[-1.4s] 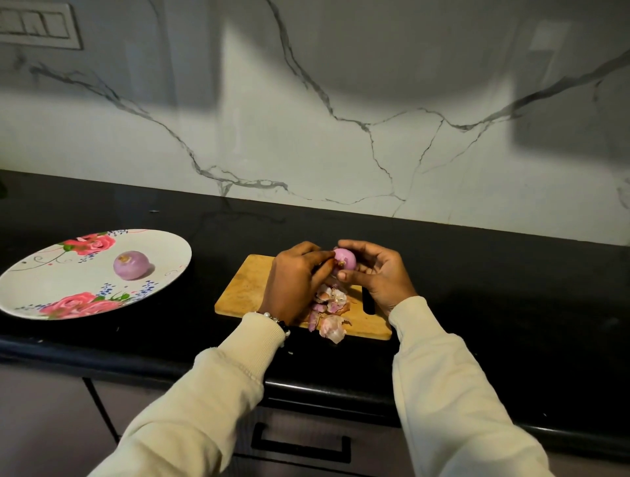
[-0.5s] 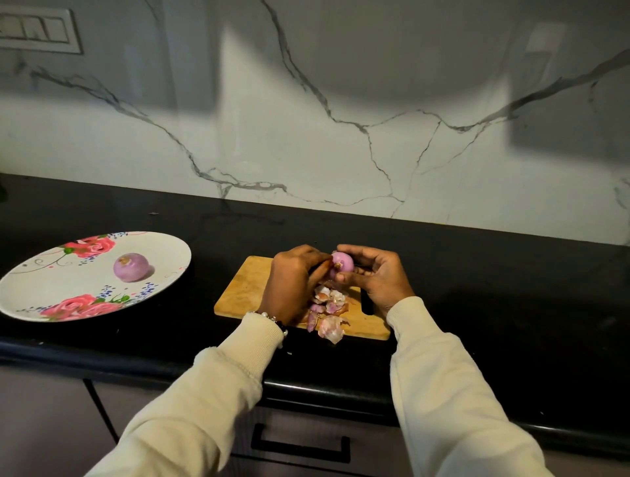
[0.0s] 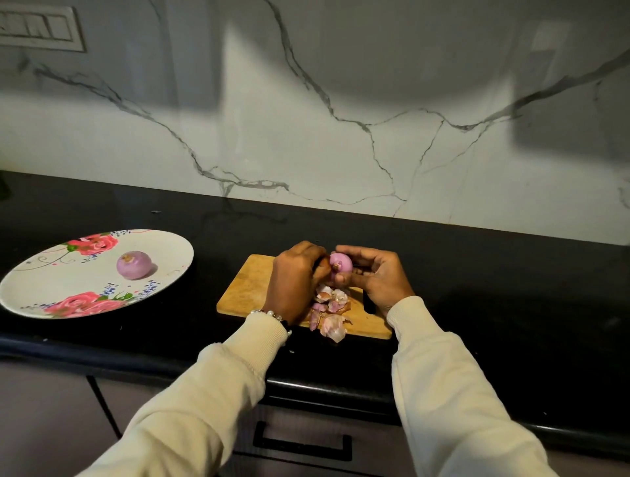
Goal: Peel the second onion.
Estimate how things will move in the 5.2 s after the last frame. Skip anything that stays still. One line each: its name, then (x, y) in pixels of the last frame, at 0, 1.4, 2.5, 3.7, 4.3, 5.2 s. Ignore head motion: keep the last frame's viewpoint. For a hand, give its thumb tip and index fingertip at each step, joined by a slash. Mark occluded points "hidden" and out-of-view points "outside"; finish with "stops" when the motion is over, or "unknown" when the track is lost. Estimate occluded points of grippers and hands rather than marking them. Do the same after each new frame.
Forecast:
small pink-purple onion: (340, 264) (340, 263) (341, 260) (357, 248) (351, 252) (344, 264)
left hand: (325, 261)/(326, 256) (312, 253)/(321, 249) (309, 257)/(320, 251) (328, 253)/(334, 246) (326, 268)/(335, 258) (335, 260)/(333, 259)
right hand: (335, 279)/(336, 249) (339, 274)/(339, 245) (340, 271)/(340, 244) (362, 251)/(359, 233) (356, 255)/(350, 233) (341, 274)/(338, 246)

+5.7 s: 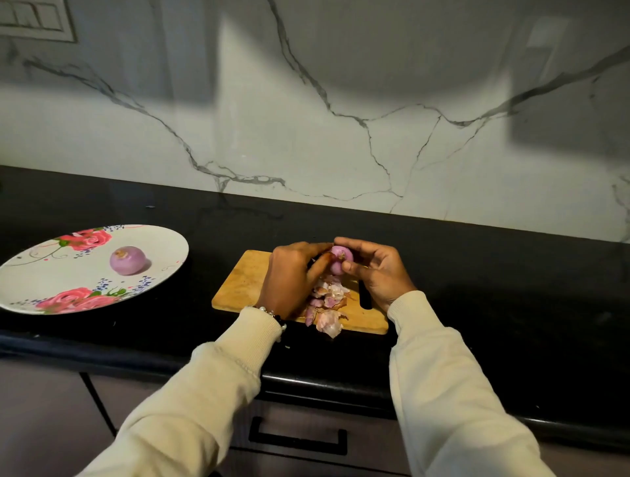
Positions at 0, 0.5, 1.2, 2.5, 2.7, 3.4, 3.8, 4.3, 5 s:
small pink-purple onion: (340, 260) (338, 258) (339, 255) (341, 256) (344, 253) (342, 252) (343, 251) (357, 243) (342, 253)
left hand: (329, 250)/(331, 241) (320, 252)/(325, 243) (320, 250)/(322, 251) (320, 244)/(322, 235) (313, 240)/(321, 228) (324, 246)/(326, 230) (313, 248)/(329, 241) (317, 247)/(325, 238) (325, 253)/(327, 251)
right hand: (339, 267)/(336, 241) (338, 265)/(336, 240) (342, 259)/(338, 236) (332, 271)/(336, 242) (338, 264)/(339, 235) (339, 259)/(336, 235) (346, 255)/(336, 233) (358, 241)/(352, 222) (336, 262)/(334, 237)

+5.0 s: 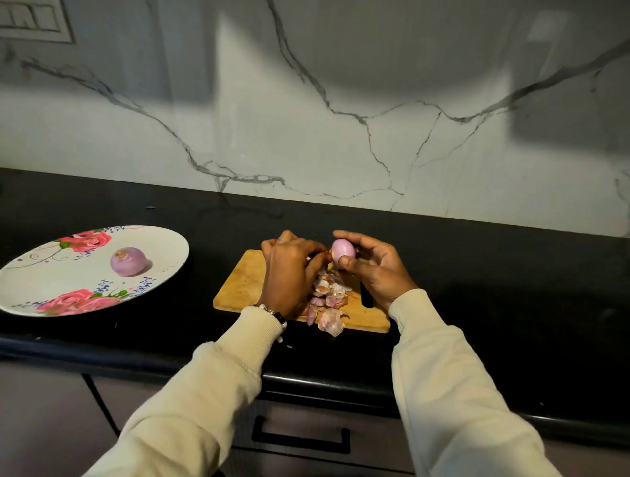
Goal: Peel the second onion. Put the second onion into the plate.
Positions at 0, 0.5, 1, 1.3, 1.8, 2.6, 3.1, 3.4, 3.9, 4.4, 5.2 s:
small pink-purple onion: (343, 252) (351, 247) (351, 246) (343, 252) (350, 242) (343, 249) (344, 250) (345, 255) (247, 233) (164, 251) (161, 251)
left hand: (326, 252)/(328, 250) (310, 242)/(312, 242) (314, 245)/(322, 231) (326, 250)/(330, 244) (308, 245)/(320, 234) (320, 245)/(322, 255) (330, 244)/(322, 258) (311, 242)/(313, 226) (188, 237)/(195, 226) (59, 259)/(71, 249) (149, 238)/(159, 228)
right hand: (337, 261)/(335, 235) (344, 253)/(345, 229) (348, 252)/(346, 230) (338, 261)/(337, 234) (351, 246)/(347, 228) (334, 266)/(343, 231) (335, 268)/(344, 237) (335, 273)/(345, 240) (238, 247)/(257, 212) (155, 256)/(166, 236) (202, 239)/(199, 221)

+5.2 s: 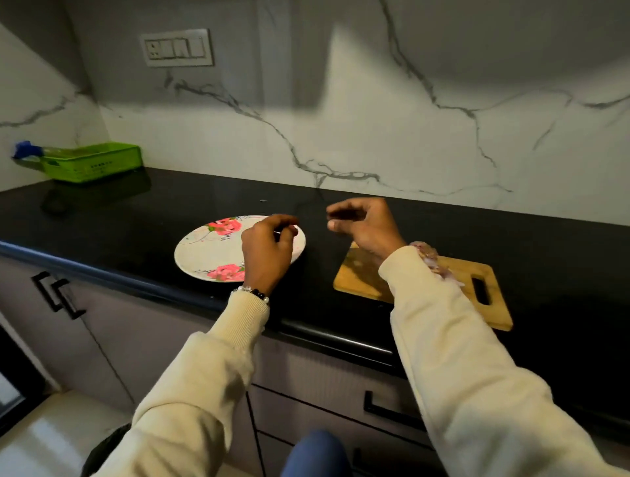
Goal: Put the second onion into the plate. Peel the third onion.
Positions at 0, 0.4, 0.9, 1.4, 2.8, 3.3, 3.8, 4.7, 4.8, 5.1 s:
onion with pale brown papery skin: (422, 253) (422, 253) (422, 253) (424, 248) (449, 244) (448, 246) (450, 241) stops
left hand: (289, 225)/(295, 218) (383, 237)/(388, 232) (409, 228)/(406, 243) (419, 231)/(425, 229) (441, 245)/(439, 225) (433, 241)/(435, 230) (451, 247)/(443, 241) (435, 245)/(431, 236) (438, 245)/(434, 235) (435, 243)/(429, 241)
right hand: (330, 229)/(328, 213) (451, 234)/(445, 230) (432, 243)/(427, 234) (432, 256)/(425, 233) (444, 263)/(447, 228) (452, 249)/(449, 230) (452, 244)/(451, 231) (459, 238)/(459, 229) (461, 238)/(458, 229) (455, 238)/(452, 230)

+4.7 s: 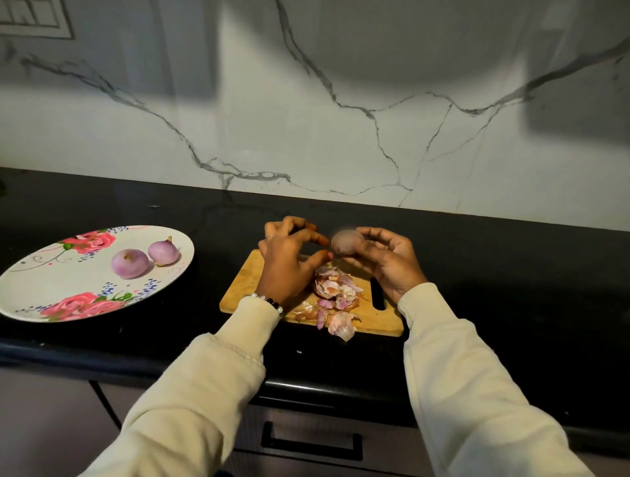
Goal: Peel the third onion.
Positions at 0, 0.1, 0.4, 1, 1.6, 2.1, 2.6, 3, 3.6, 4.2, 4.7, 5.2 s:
left hand: (330, 250)/(326, 241) (333, 251)/(328, 240) (330, 248)/(323, 247) (327, 254)/(324, 251) (334, 250)/(329, 243) (334, 253)/(329, 255) (334, 250)/(328, 245) (333, 251)/(327, 248) (333, 245)/(326, 246) (323, 242)/(330, 235) (335, 247)/(334, 239) (332, 255)/(330, 247)
right hand: (352, 242)/(354, 232) (353, 242)/(352, 232) (347, 243)/(347, 233) (355, 237)/(353, 232) (342, 247)/(345, 232) (347, 240)/(350, 234) (350, 237)/(349, 233) (346, 238)/(346, 233) (352, 236)/(349, 229) (354, 239)/(347, 234) (348, 236)/(339, 240) (348, 241)/(341, 246)

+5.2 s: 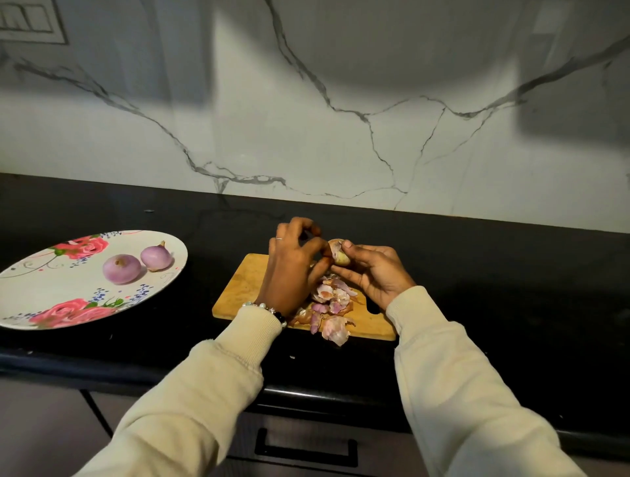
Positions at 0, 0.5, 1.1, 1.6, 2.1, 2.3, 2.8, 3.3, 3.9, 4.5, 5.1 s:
onion with pale brown papery skin: (339, 252) (351, 244) (343, 252) (339, 257) (339, 252) (338, 250) (335, 254) (336, 254) (338, 249) (337, 253) (341, 247)
left hand: (326, 259)/(323, 251) (324, 258)/(317, 257) (336, 251)/(333, 238) (332, 256)/(330, 253) (324, 244)/(322, 246) (329, 251)/(326, 244) (326, 255)/(322, 253) (326, 255)/(322, 257) (326, 249)/(323, 242) (325, 258)/(322, 255) (329, 247)/(328, 237)
right hand: (342, 245)/(335, 250) (357, 238)/(352, 239) (345, 242)/(336, 244) (339, 250)/(329, 249) (341, 245)/(332, 244) (341, 245)/(333, 241) (336, 251)/(333, 243) (336, 250)/(334, 243) (342, 245)/(335, 240) (337, 255)/(339, 241) (346, 247)/(339, 230)

